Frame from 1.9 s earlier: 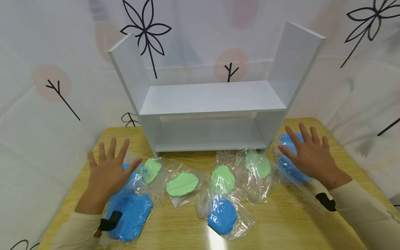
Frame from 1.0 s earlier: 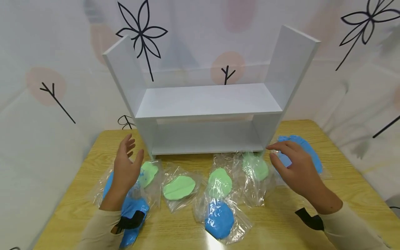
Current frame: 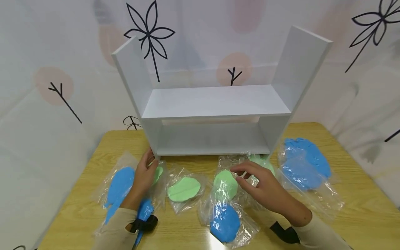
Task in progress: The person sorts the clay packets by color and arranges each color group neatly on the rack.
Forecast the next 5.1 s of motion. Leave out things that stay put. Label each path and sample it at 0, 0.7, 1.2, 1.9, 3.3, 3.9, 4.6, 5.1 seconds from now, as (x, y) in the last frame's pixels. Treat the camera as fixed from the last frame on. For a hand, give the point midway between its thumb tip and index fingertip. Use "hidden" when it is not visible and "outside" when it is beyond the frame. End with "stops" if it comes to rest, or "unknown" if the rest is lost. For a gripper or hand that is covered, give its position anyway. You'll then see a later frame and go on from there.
small round blue clay packet: (225, 223) (225, 223) (225, 223) (224, 225) (224, 228) (223, 228) (222, 229) (223, 233)
right hand: (238, 175) (226, 202) (223, 216) (223, 222) (222, 220) (223, 226) (221, 224) (226, 233)

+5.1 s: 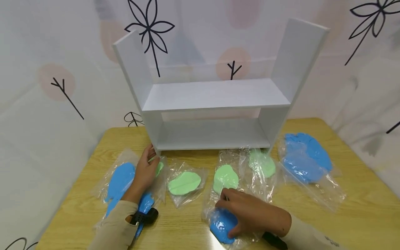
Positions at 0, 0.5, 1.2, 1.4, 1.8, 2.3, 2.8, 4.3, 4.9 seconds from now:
small round blue clay packet: (224, 225) (225, 228) (222, 219) (223, 206) (229, 182) (237, 158) (239, 139) (247, 133) (247, 133)
right hand: (226, 225) (227, 227) (225, 217) (225, 206) (232, 181) (243, 154) (247, 134) (253, 142) (252, 154)

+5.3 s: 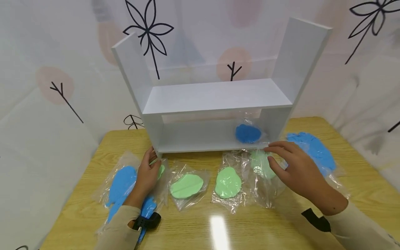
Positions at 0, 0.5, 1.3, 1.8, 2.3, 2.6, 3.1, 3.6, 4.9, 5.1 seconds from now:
medium oval blue clay packet: (314, 162) (314, 162) (314, 162) (305, 165) (305, 166) (305, 166) (306, 165) (301, 167) (235, 155) (230, 151)
right hand: (272, 157) (294, 147) (303, 157) (304, 157) (309, 153) (313, 148) (312, 156) (304, 157) (252, 145) (248, 143)

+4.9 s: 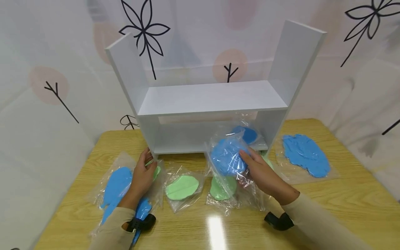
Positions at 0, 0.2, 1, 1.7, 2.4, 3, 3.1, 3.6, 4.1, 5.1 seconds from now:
medium oval blue clay packet: (229, 157) (225, 153) (214, 154) (213, 143) (214, 137) stops
right hand: (247, 146) (243, 145) (231, 147) (230, 146) (227, 146) (225, 146) (225, 147) (228, 152) (242, 157) (266, 145)

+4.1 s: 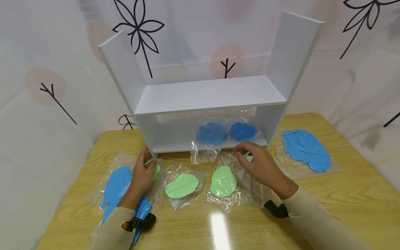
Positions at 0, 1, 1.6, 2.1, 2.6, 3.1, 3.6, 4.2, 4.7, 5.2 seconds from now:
right hand: (241, 153) (266, 141) (302, 125) (299, 135) (299, 142) (299, 148) (299, 150) (299, 152) (299, 153) (302, 155)

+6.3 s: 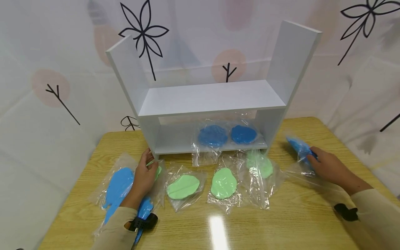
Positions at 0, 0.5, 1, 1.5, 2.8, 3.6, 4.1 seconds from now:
large irregular blue clay packet: (305, 153) (311, 154) (308, 162) (292, 170) (238, 156) (209, 145) (193, 138)
right hand: (312, 153) (322, 151) (318, 160) (303, 172) (250, 170) (221, 157) (203, 151)

